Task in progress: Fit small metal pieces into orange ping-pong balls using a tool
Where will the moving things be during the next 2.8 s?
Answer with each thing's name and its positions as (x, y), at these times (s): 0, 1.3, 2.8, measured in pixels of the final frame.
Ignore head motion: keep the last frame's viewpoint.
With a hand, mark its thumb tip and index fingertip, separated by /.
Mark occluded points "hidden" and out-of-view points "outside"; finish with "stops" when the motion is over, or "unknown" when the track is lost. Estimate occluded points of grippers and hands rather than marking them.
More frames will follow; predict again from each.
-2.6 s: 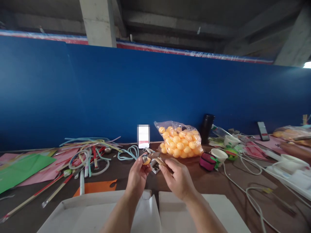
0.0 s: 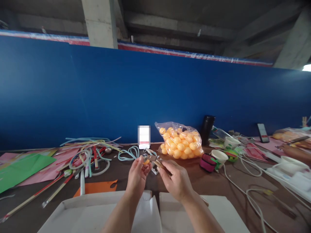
left hand: (144, 157)/(144, 159) (142, 157)/(145, 154) (145, 158)/(146, 152)

